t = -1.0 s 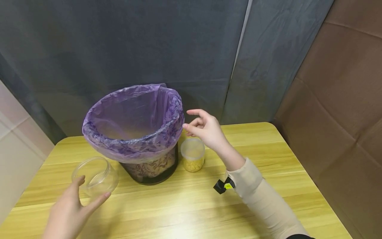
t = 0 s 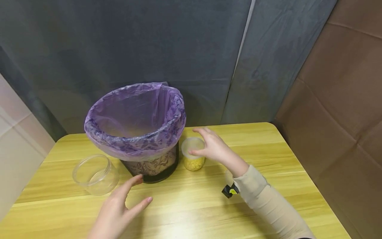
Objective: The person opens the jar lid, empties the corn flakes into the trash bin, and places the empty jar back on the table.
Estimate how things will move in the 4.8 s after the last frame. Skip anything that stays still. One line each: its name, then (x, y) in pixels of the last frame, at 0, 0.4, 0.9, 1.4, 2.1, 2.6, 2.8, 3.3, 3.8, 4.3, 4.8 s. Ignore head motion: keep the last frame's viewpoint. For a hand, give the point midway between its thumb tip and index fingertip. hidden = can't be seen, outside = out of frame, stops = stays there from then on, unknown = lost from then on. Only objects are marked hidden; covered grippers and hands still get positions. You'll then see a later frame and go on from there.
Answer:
clear plastic jar of corn flakes: (193, 157) (193, 157) (193, 157) (193, 157) (194, 161) (195, 165) (194, 166) (194, 173) (193, 179) (194, 186) (193, 193)
translucent round jar lid: (193, 147) (193, 147) (193, 147) (193, 147) (194, 150) (195, 153) (194, 155) (194, 162) (193, 169) (194, 176) (193, 184)
left hand: (139, 185) (154, 181) (164, 177) (167, 174) (171, 172) (172, 172) (172, 172) (174, 173) (180, 176) (182, 182) (182, 190)
right hand: (184, 140) (184, 144) (184, 146) (185, 146) (186, 149) (186, 152) (186, 154) (186, 160) (185, 167) (186, 175) (184, 182)

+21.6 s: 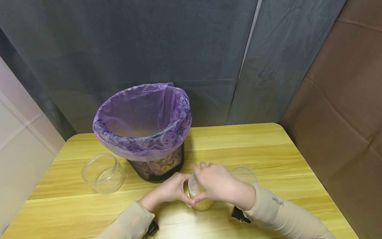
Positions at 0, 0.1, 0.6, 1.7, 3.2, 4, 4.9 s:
translucent round jar lid: (202, 185) (203, 185) (202, 184) (202, 184) (213, 158) (216, 158) (218, 162)
right hand: (185, 183) (186, 182) (188, 184) (189, 191) (201, 158) (203, 157) (205, 161)

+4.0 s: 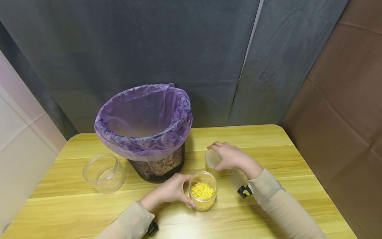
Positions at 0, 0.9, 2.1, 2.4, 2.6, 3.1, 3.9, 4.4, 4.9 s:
clear plastic jar of corn flakes: (203, 193) (203, 193) (203, 194) (203, 195) (201, 195) (197, 196) (188, 200) (179, 198) (169, 191)
translucent round jar lid: (216, 159) (219, 163) (221, 166) stops
left hand: (191, 190) (191, 190) (191, 191) (190, 192) (188, 192) (185, 193) (175, 196) (166, 194) (156, 190)
right hand: (203, 157) (206, 161) (207, 166) (207, 166) (207, 166) (206, 164) (199, 139) (192, 126) (184, 115)

